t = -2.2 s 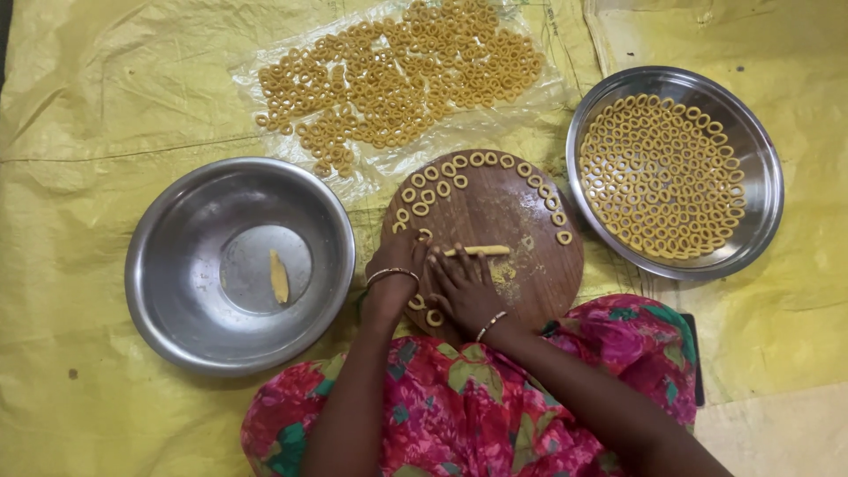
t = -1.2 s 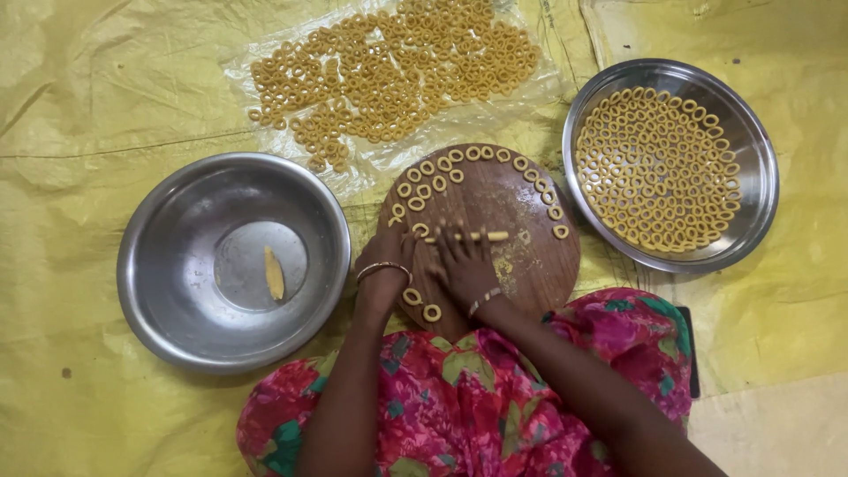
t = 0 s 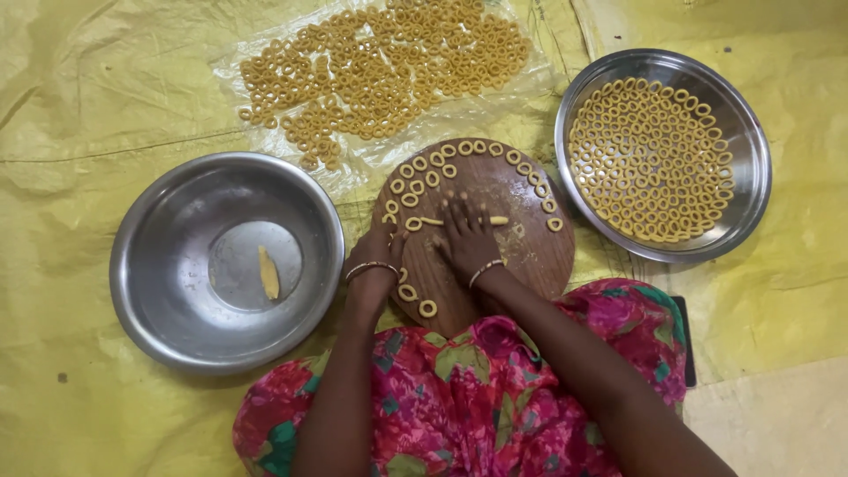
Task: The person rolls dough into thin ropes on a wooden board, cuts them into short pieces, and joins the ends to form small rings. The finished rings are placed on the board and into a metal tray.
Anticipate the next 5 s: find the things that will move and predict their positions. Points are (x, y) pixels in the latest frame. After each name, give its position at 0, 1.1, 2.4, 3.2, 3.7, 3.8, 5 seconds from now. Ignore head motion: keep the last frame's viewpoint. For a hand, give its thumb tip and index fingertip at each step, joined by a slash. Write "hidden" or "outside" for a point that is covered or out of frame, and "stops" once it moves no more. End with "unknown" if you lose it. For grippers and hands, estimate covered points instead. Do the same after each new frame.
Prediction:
long yellow dough rope: (465, 221) (465, 220) (470, 222) (473, 243) (477, 241) stops
small yellow dough ring: (413, 224) (413, 224) (413, 224) (415, 225) hidden hidden (395, 262)
left hand: (406, 232)/(396, 229) (405, 234)/(397, 231) (410, 237)/(402, 235) (406, 224)/(406, 211) (401, 219)/(401, 210) (407, 220)/(406, 208) (397, 237)/(393, 229)
right hand: (437, 243)/(447, 206) (443, 236)/(456, 198) (455, 249)/(470, 204) (509, 234)/(509, 219) (514, 245)/(510, 227) (514, 245)/(510, 228) (435, 263)/(440, 228)

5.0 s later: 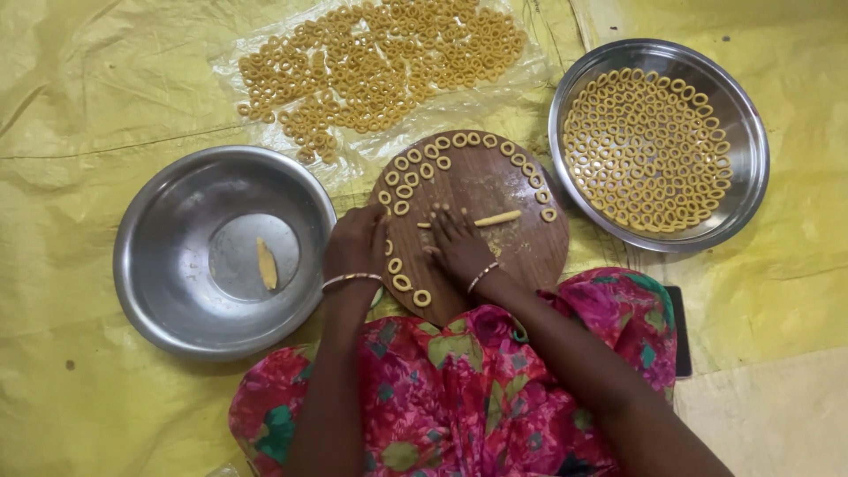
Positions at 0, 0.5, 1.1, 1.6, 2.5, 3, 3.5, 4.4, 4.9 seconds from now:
long yellow dough rope: (470, 223) (465, 221) (461, 219) (459, 224) (461, 231) (461, 230) (462, 228) (450, 232) (448, 220)
left hand: (385, 221)/(381, 213) (381, 217)/(376, 210) (383, 216)/(377, 209) (385, 218)/(381, 211) (388, 219)/(385, 212) (389, 220)/(386, 212) (387, 225)/(386, 217) (385, 239)/(390, 227) (392, 226)/(391, 222)
right hand: (427, 250)/(432, 216) (416, 249)/(425, 210) (407, 269)/(416, 226) (404, 277)/(409, 238) (422, 269)/(423, 232) (418, 274)/(429, 234) (419, 262)/(433, 221) (469, 237)/(465, 224) (421, 253)/(427, 213)

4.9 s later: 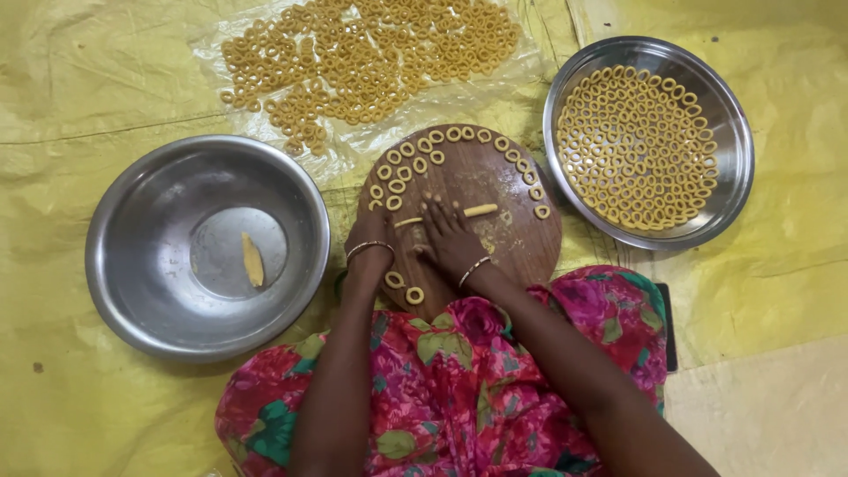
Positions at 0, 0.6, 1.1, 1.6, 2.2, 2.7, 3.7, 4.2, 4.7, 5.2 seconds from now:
long yellow dough rope: (447, 216) (448, 212) (450, 214) (452, 214) (456, 210) (460, 211) (459, 208) (460, 205) stops
left hand: (390, 222)/(389, 218) (393, 222)/(389, 218) (389, 223)/(390, 224) (395, 222)/(391, 216) (400, 225)/(393, 219) (399, 222)/(393, 216) (401, 219)/(397, 211) (400, 218)/(398, 210) (402, 216)/(400, 210) (405, 213)/(404, 207)
right hand: (417, 249)/(424, 208) (433, 239)/(438, 201) (439, 238)/(447, 198) (445, 238)/(457, 195) (445, 231)/(464, 187) (455, 228)/(470, 188) (436, 234)/(440, 196) (439, 234)/(450, 194) (445, 236)/(461, 195) (451, 228)/(467, 190)

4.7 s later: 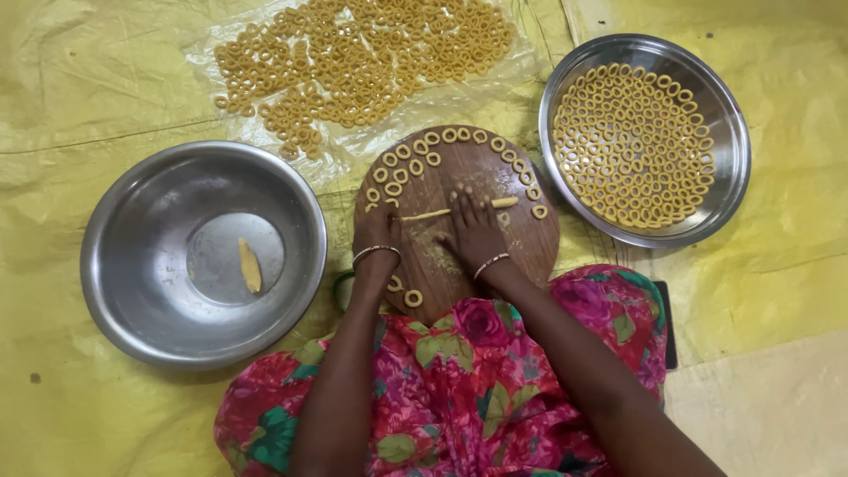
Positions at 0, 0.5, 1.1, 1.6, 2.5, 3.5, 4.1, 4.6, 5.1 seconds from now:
long yellow dough rope: (458, 209) (461, 206) (460, 220) (440, 228) (439, 222) (446, 233) (449, 232) (449, 224) (448, 216)
left hand: (397, 218)/(395, 212) (400, 215)/(399, 209) (402, 213)/(398, 206) (371, 223)/(370, 220) (366, 228)/(368, 231) (373, 226)/(374, 228) stops
right hand: (441, 237)/(456, 195) (447, 229)/(462, 190) (495, 224)/(495, 213) (461, 254)/(458, 220) (435, 238)/(444, 197) (458, 271)/(467, 224) (483, 246)/(479, 215) (462, 255)/(467, 211) (454, 228)/(462, 189)

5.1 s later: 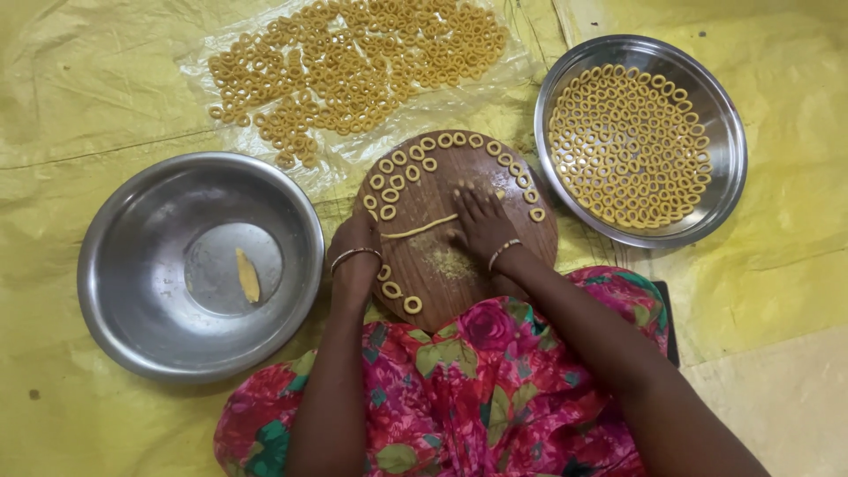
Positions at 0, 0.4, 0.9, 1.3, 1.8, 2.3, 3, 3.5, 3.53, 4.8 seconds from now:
left hand: (373, 228)/(371, 229) (373, 225)/(372, 227) (373, 224)/(372, 222) (370, 223)/(369, 219) (350, 224)/(351, 225) (351, 220)/(352, 218) (350, 218)/(352, 218) (348, 218)/(351, 218) (348, 218)/(351, 218) (361, 214)/(358, 210)
right hand: (451, 232)/(457, 193) (461, 251)/(465, 208) (486, 247)/(480, 220) (493, 227)/(492, 217) (472, 246)/(465, 218) (446, 250)/(451, 212) (441, 253)/(449, 213) (445, 255)/(454, 215) (442, 250)/(453, 210) (443, 234)/(454, 192)

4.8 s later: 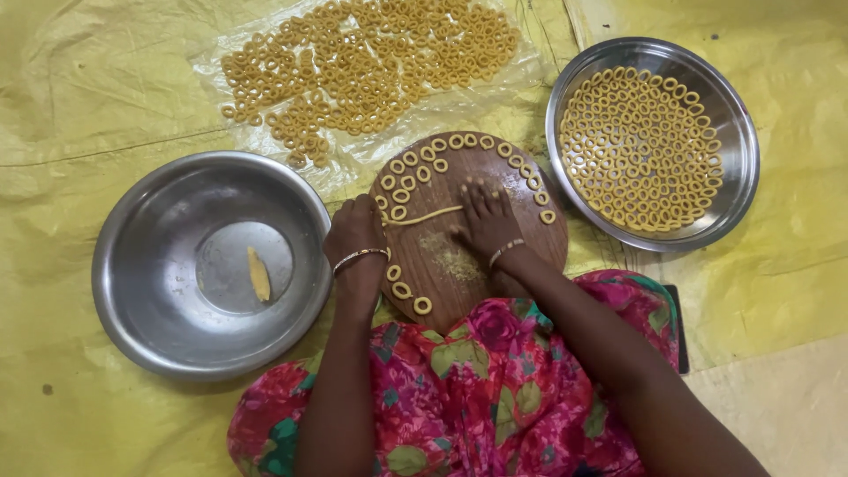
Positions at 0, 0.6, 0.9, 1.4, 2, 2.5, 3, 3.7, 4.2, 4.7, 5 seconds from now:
long yellow dough rope: (443, 211) (448, 206) (454, 220) (454, 215) (455, 211) (453, 207) (455, 209) (452, 210) (521, 197) stops
short thin dough strip: hidden hidden hidden hidden hidden hidden hidden hidden (430, 216) (461, 206) (473, 200)
left hand: (375, 211)/(372, 206) (375, 211)/(374, 207) (374, 210)/(372, 208) (375, 212)/(372, 209) (373, 213)/(372, 209) (370, 212)/(371, 209) (371, 211)/(372, 209) (371, 212)/(369, 206) (424, 206)/(431, 210) (439, 212)/(431, 211) (420, 218)/(442, 233)
right hand: (454, 232)/(465, 190) (453, 221)/(469, 180) (473, 266)/(484, 219) (467, 244)/(482, 202) (465, 237)/(481, 192) (463, 215)/(482, 173) (469, 222)/(488, 179) (474, 213)/(492, 175) (440, 229)/(439, 209) (482, 184)/(489, 179) (456, 236)/(455, 222)

